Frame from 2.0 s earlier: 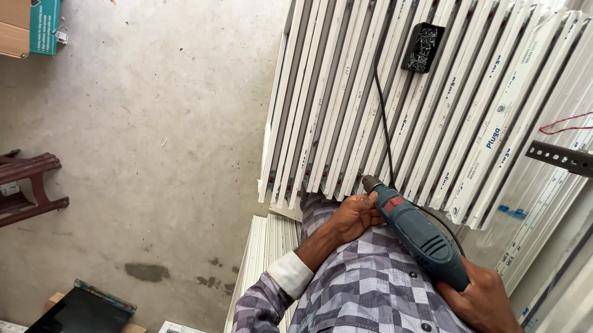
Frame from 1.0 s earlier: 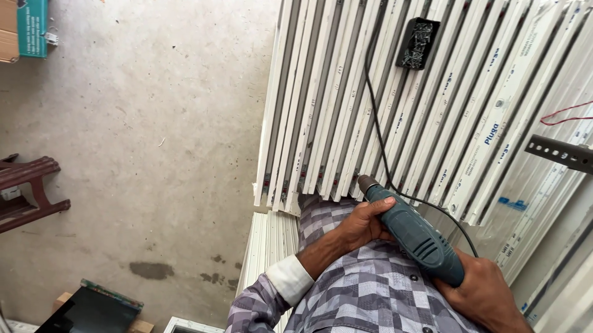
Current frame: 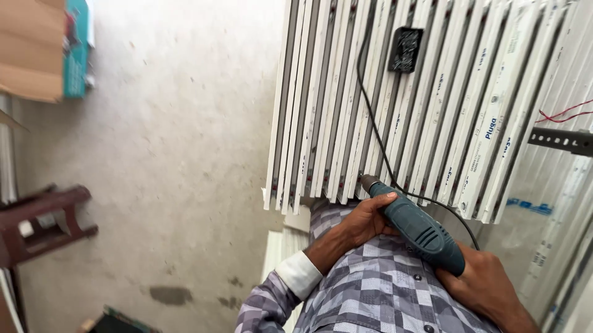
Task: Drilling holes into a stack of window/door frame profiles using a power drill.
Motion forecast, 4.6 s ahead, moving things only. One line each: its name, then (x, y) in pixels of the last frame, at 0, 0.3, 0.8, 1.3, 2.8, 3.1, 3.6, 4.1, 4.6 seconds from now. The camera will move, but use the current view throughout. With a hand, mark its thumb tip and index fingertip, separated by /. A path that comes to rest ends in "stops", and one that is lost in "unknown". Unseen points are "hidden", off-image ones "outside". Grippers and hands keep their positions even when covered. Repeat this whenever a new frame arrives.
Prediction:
teal corded power drill: (417, 227) (452, 234) (461, 254) (450, 244) (447, 240) (454, 245) (438, 247) (445, 253) (443, 254)
small metal screw: hidden hidden hidden hidden hidden (405, 162) (389, 171) (388, 174) (386, 181)
left hand: (391, 195)/(403, 201) (379, 144)/(375, 144) (390, 44)/(389, 49) (390, 47)/(388, 53) (398, 122)/(397, 125) (400, 154)/(404, 156) (390, 161)/(388, 165) (387, 165)/(386, 171) (411, 215)/(426, 226)
right hand: (436, 270)/(442, 249) (450, 283)/(447, 272) (448, 299)/(444, 289) (440, 289)/(438, 284) (441, 290)/(440, 282) (449, 295)/(449, 282) (445, 294)/(452, 291) (452, 303)/(451, 293) (456, 302)/(467, 285)

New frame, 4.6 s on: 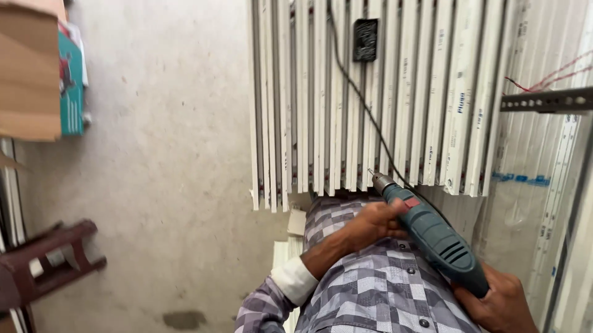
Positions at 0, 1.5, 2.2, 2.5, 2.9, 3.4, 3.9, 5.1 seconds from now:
teal corded power drill: (434, 235) (427, 216) (426, 232) (414, 231) (410, 226) stops
small metal screw: (370, 170) (373, 155) (360, 173) (355, 180) (350, 179) hidden hidden hidden
left hand: (394, 198)/(413, 208) (345, 175)/(345, 167) (366, 199)/(369, 195) (372, 198)/(386, 205) (366, 197)/(380, 205) (364, 197)/(380, 204) (365, 197)/(382, 204) (375, 197)/(392, 203)
right hand: (454, 284)/(464, 265) (439, 265)/(439, 254) (440, 278)/(444, 267) (440, 278)/(445, 266) (440, 275)/(442, 249) (439, 272)/(442, 254) (441, 271)/(444, 254) (432, 267)/(434, 245)

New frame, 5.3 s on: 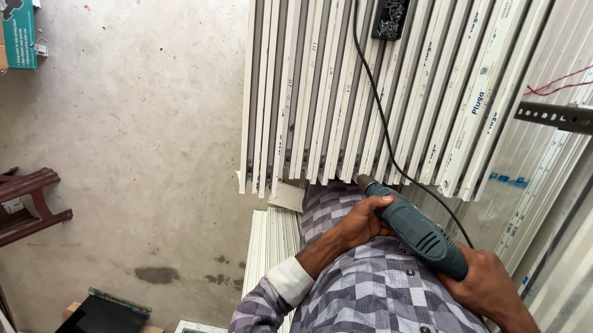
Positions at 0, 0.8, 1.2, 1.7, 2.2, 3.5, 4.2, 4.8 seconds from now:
teal corded power drill: (416, 229) (415, 222) (428, 229) (474, 240) (468, 239) (422, 230) (417, 234) (406, 228)
small metal screw: hidden hidden hidden hidden hidden (366, 165) (357, 170) (350, 171)
left hand: (387, 198)/(399, 201) (385, 193)/(400, 195) (413, 202)/(414, 204) (381, 42)/(387, 40) (368, 55)/(369, 52) (362, 157)/(371, 163) (356, 174)/(366, 163) (360, 183)/(370, 174)
right hand: (435, 272)/(438, 247) (432, 265)/(441, 244) (435, 275)/(446, 253) (459, 288)/(457, 276) (453, 287)/(447, 277) (436, 281)/(445, 281) (435, 281)/(443, 267) (426, 274)/(436, 253)

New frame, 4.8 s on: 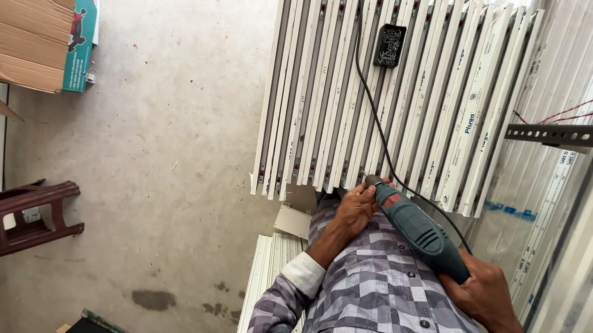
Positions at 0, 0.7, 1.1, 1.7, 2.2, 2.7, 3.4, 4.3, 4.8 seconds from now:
teal corded power drill: (418, 228) (413, 224) (411, 225) (418, 219) (418, 218) (420, 215) (413, 214) (413, 220) (455, 230)
left hand: (372, 185)/(381, 179) (370, 182)/(380, 177) (372, 182)/(394, 193) (394, 193)/(405, 203) (393, 191)/(406, 202) (394, 189)/(406, 198) (393, 188)/(405, 199) (396, 195)/(404, 202) (380, 59)/(383, 55)
right hand: (440, 274)/(448, 253) (434, 267)/(443, 249) (429, 266)/(439, 238) (431, 256)/(440, 242) (431, 258)/(444, 239) (432, 260)/(445, 241) (429, 255)/(441, 240) (426, 260)/(436, 249) (448, 277)/(445, 267)

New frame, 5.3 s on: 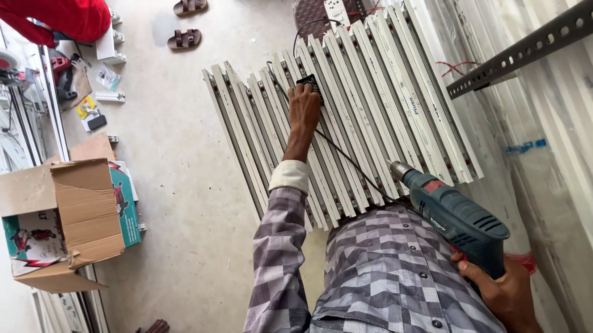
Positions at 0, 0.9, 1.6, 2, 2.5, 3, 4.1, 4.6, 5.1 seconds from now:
teal corded power drill: (455, 214) (422, 216) (412, 212) (410, 217) (417, 215) (398, 207) (430, 228) (419, 223) (430, 204)
small metal screw: hidden (343, 175) (331, 183) (329, 190) (332, 177) (343, 190) (360, 179) (349, 182) (360, 164)
left hand: (309, 102)/(311, 103) (335, 168)/(339, 167) (323, 180)/(331, 180) (325, 185)/(328, 187) (326, 173)/(331, 176) (334, 185)/(340, 188) (391, 201)/(416, 207) (385, 201)/(410, 209) (355, 189)/(349, 178)
right hand: (464, 264)/(460, 258) (448, 262)/(447, 253) (443, 254)/(440, 241) (443, 256)/(442, 244) (450, 246)/(451, 236) (467, 161)/(464, 149) (476, 268)/(464, 227) (462, 257)/(452, 224) (460, 245)/(464, 234)

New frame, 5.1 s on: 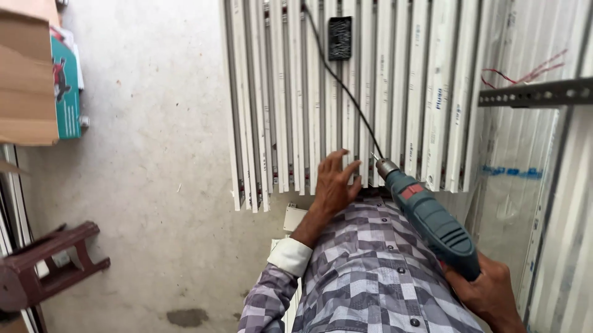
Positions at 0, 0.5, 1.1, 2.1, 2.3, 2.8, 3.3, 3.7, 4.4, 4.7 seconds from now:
teal corded power drill: (430, 218) (430, 218) (424, 219) (417, 234) (415, 231) (414, 230) (412, 230) (417, 224) (412, 225) (409, 222)
small metal screw: (374, 155) (379, 155) (371, 161) (358, 177) (357, 176) (355, 179) hidden hidden hidden hidden
left hand: (358, 177)/(356, 165) (351, 175)/(351, 163) (350, 177)/(348, 166) (383, 202)/(395, 207) (380, 200)/(394, 205) (378, 200)/(393, 205) (376, 199)/(392, 205) (383, 194)/(405, 205) (379, 194)/(399, 206) (376, 193)/(396, 204)
right hand: (445, 266)/(452, 256) (441, 266)/(439, 256) (441, 269)/(443, 257) (439, 283)/(445, 253) (439, 280)/(449, 252) (438, 280)/(444, 250) (435, 275)/(438, 249) (440, 268)/(445, 245) (432, 267)/(439, 250) (432, 263)/(439, 247)

